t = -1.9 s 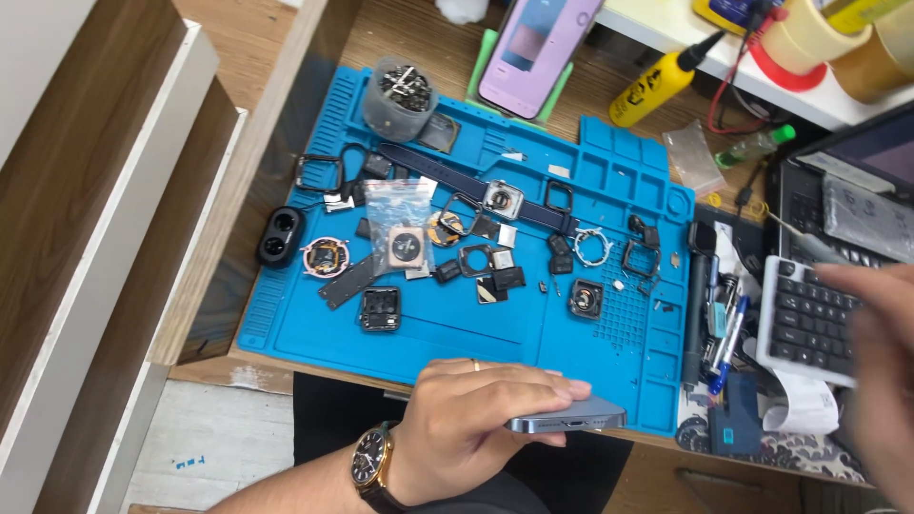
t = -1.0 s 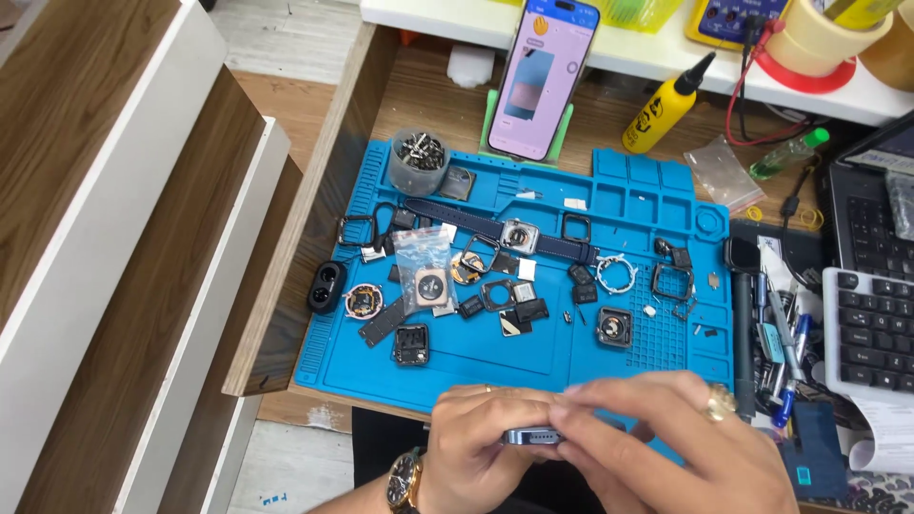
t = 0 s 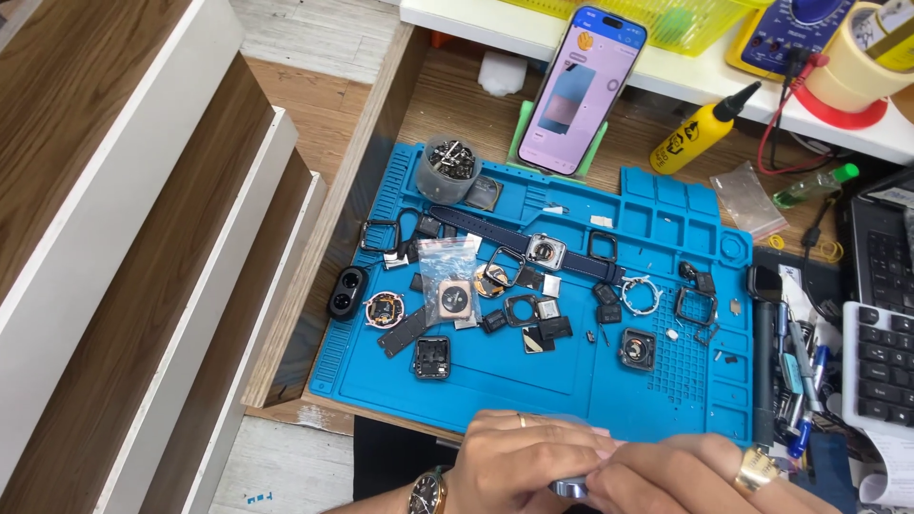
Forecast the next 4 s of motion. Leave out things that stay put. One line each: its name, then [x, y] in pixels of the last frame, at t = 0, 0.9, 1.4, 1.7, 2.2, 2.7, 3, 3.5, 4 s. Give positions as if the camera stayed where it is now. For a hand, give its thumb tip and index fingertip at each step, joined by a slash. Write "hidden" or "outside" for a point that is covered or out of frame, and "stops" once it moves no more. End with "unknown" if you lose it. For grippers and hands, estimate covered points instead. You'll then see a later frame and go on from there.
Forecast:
blue-grey smartphone: [578, 484] [597, 477] [603, 462] [617, 466] [612, 455] [577, 448] [575, 449] [575, 414] [555, 405]
light blue pry tool with metal blade: [790, 371] [790, 371] [790, 371] [790, 371] [790, 371] [790, 371] [790, 371] [825, 407] [620, 370]
left hand: outside/[606, 459] [610, 487]/[609, 454] [609, 500]/[605, 460] outside/[614, 466] outside/[600, 446] [576, 464]/[579, 422] [541, 465]/[566, 423] [547, 394]/[588, 363] [540, 456]/[547, 362]
right hand: [592, 503]/[590, 473] outside/[626, 470] outside [762, 416]/[762, 409] [743, 389]/[733, 380] [848, 455]/[850, 431] [806, 427]/[806, 401] [851, 409]/[826, 384] [626, 381]/[616, 366]

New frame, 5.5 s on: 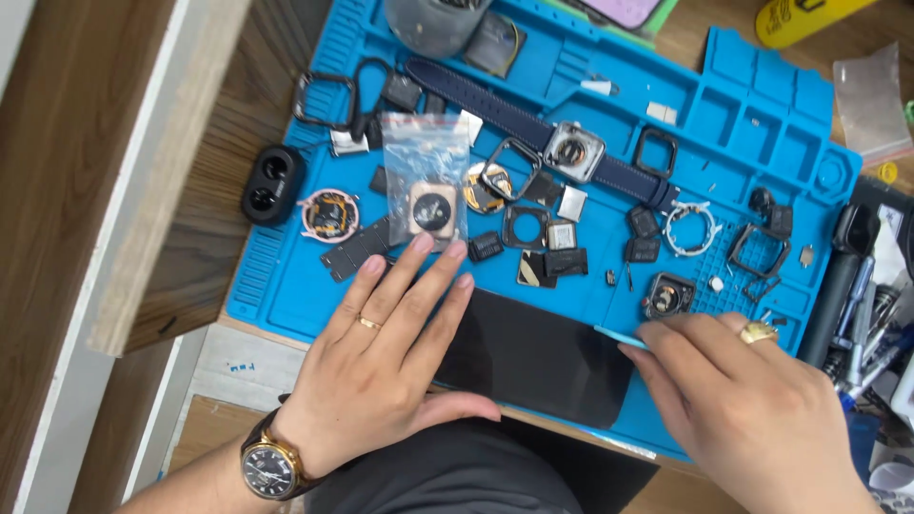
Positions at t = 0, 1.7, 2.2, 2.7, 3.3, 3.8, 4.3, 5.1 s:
blue-grey smartphone: [526, 357] [539, 368] [506, 376] [509, 355] [514, 352] [522, 348] [533, 350] [533, 350]
light blue pry tool with metal blade: [623, 338] [511, 302] stops
yellow squeeze bottle with black nozzle: [807, 17] [812, 225] [681, 394] [674, 388] [682, 381] [739, 418] [729, 477] [707, 508]
left hand: [516, 417]/[472, 280] [500, 412]/[474, 301] [503, 410]/[471, 312] [494, 412]/[457, 279] [497, 412]/[456, 275] [499, 407]/[461, 273] [504, 404]/[456, 251] outside/[416, 271]
right hand: [634, 355]/[649, 333] [785, 224]/[781, 180] [666, 423]/[689, 337] [644, 421]/[680, 346] [658, 416]/[685, 338] [703, 448]/[743, 374] [696, 499]/[741, 434] outside/[716, 468]

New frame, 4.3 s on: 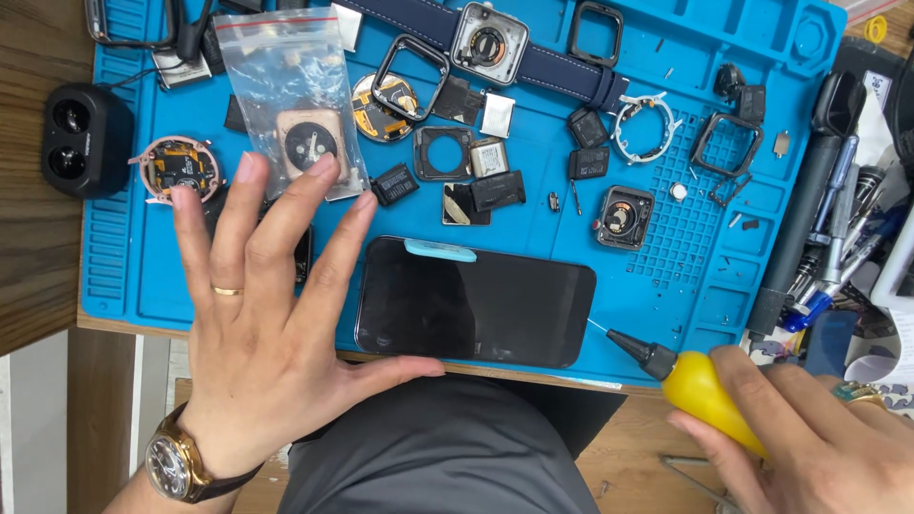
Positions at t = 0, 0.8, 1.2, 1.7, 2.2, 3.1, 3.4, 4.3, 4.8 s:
blue-grey smartphone: [476, 303] [476, 303] [476, 303] [476, 303] [476, 303] [450, 315] [448, 326] [454, 311] [454, 314]
light blue pry tool with metal blade: [440, 250] [440, 250] [440, 250] [440, 250] [440, 250] [450, 255] [456, 257] [476, 246] [486, 269]
yellow squeeze bottle with black nozzle: [711, 400] [690, 430] [667, 420] [590, 389] [894, 72] hidden hidden hidden hidden
left hand: [460, 369]/[369, 200] [405, 510]/[295, 239] outside/[58, 339] outside [358, 431]/[339, 320] [463, 365]/[393, 224] [459, 373]/[410, 228] stops
right hand: [678, 424]/[723, 354] [658, 469]/[698, 389] [640, 454]/[675, 380] [575, 439]/[588, 346] outside [443, 273]/[447, 232] [475, 233]/[489, 246] [476, 252]/[483, 241] [508, 257]/[511, 253]

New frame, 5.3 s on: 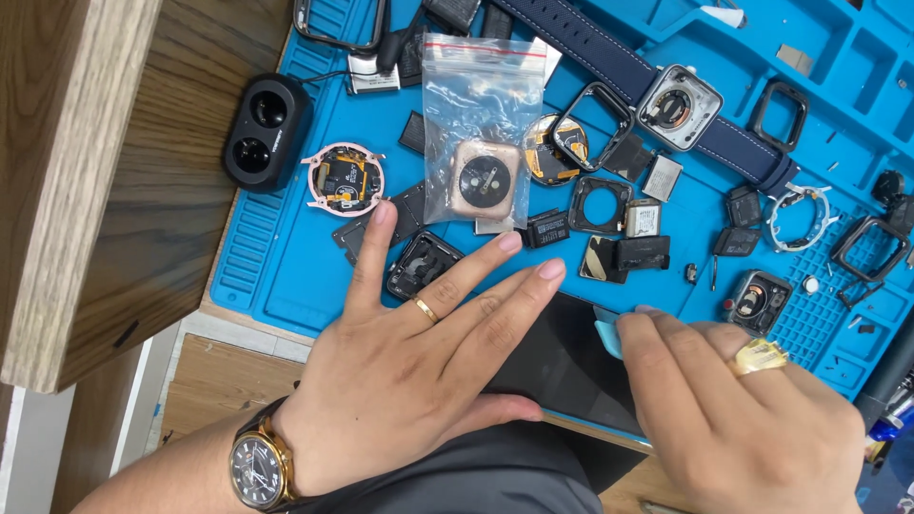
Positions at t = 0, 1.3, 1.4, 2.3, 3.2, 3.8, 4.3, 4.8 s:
blue-grey smartphone: [564, 360] [568, 361] [572, 363] [580, 364] [586, 365] [596, 364] [596, 363] [581, 374]
light blue pry tool with metal blade: [608, 334] [614, 327] [638, 343] [651, 336] [641, 336] [664, 303] [665, 307] [655, 408]
left hand: [555, 411]/[557, 273] [564, 409]/[558, 275] [566, 408]/[559, 275] [565, 402]/[567, 275] [571, 403]/[574, 280] [572, 398]/[573, 279] [571, 399]/[573, 278] [570, 397]/[616, 316]
right hand: [631, 322]/[637, 326] [628, 338]/[645, 323] [626, 351]/[640, 306] [683, 344]/[666, 322] [656, 341]/[653, 329] [647, 315]/[649, 270] [648, 326]/[657, 288] [690, 433]/[757, 397]

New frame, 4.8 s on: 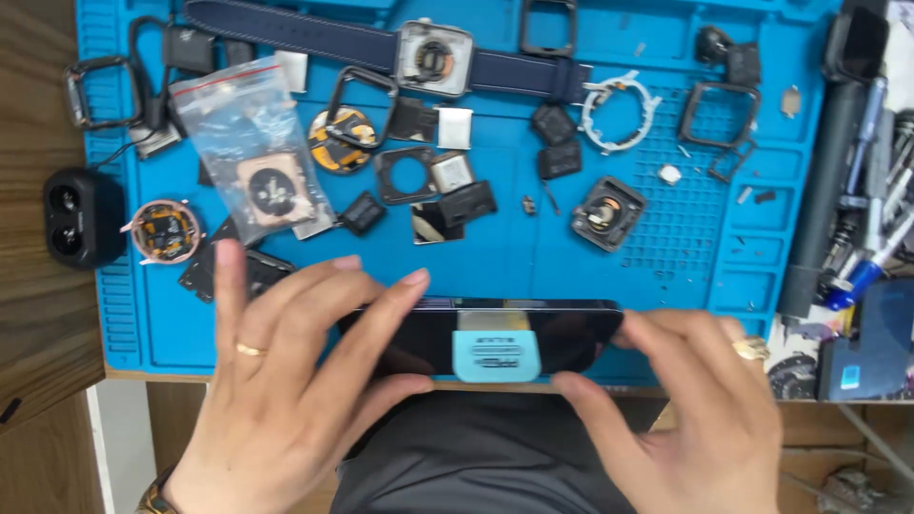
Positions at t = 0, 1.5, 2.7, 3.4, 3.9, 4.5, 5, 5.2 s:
blue-grey smartphone: [483, 340] [421, 331] [418, 315] [401, 300] [390, 301] [406, 305] stops
light blue pry tool with metal blade: [496, 353] [518, 299] [497, 244] [481, 251] [470, 259] [476, 241] [476, 232] [480, 230]
left hand: [427, 366]/[411, 279] [419, 351]/[358, 283] [434, 376]/[359, 234] [404, 376]/[333, 248] [389, 377]/[327, 248] [397, 362]/[348, 248] stops
right hand: [563, 367]/[617, 312] [504, 293]/[507, 265] [511, 264]/[501, 221] [500, 256]/[493, 236] [499, 254]/[487, 247] [465, 264]/[493, 239] [460, 258]/[483, 246] [463, 258]/[485, 254]

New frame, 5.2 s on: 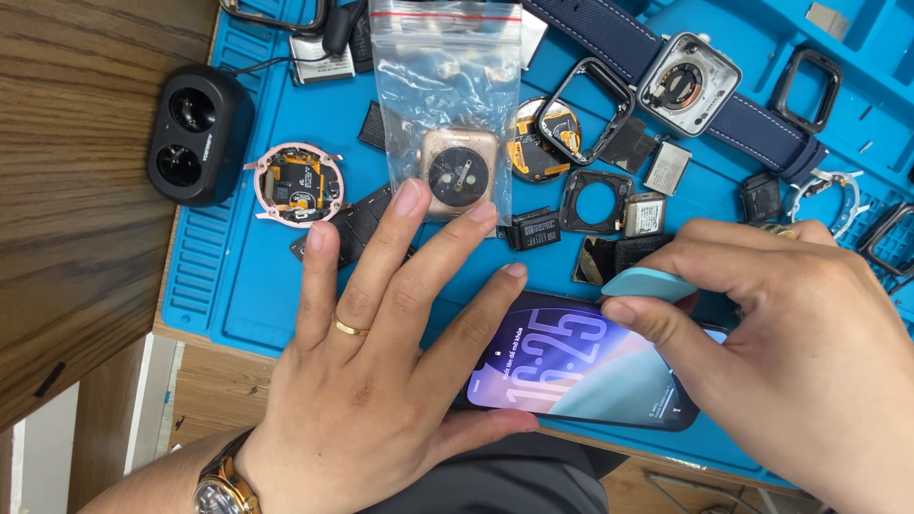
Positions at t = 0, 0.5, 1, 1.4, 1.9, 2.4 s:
blue-grey smartphone: [588, 360] [591, 362] [598, 374] [623, 423] [633, 447] [648, 451]
light blue pry tool with metal blade: [647, 284] [648, 288] [672, 373] [709, 456] outside [654, 505]
left hand: [554, 416]/[517, 273] [556, 415]/[520, 276] [538, 408]/[526, 310] [533, 373]/[546, 391] outside/[618, 436] outside/[617, 436]
right hand: [605, 303]/[623, 303] [608, 307]/[629, 308] [696, 374]/[676, 349] [683, 469]/[672, 406] [674, 488]/[644, 438] [688, 483]/[674, 433]

